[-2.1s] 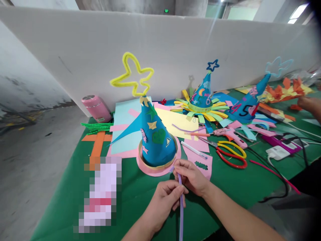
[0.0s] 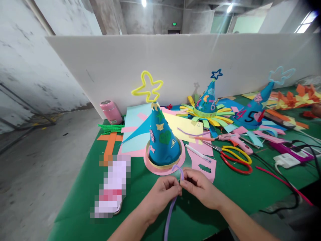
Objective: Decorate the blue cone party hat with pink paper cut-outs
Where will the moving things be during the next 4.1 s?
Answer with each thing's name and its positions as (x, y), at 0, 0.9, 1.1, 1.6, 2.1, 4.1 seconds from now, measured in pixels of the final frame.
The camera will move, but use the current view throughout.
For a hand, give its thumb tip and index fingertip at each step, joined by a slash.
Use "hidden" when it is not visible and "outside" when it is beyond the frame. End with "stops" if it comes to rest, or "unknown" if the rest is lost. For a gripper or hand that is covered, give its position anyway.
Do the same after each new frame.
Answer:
purple pipe cleaner: (172, 204) (162, 198) (162, 194) (161, 181) (158, 181) (176, 189)
left hand: (184, 188)/(181, 196) (189, 212)/(193, 207) (184, 198)/(186, 190) (179, 187)/(181, 196) (180, 186)/(181, 195) (172, 211)/(176, 212)
right hand: (181, 182)/(187, 188) (187, 183)/(192, 190) (187, 183)/(190, 192) (183, 186)/(188, 192) (183, 188)/(184, 190) (172, 188)/(175, 190)

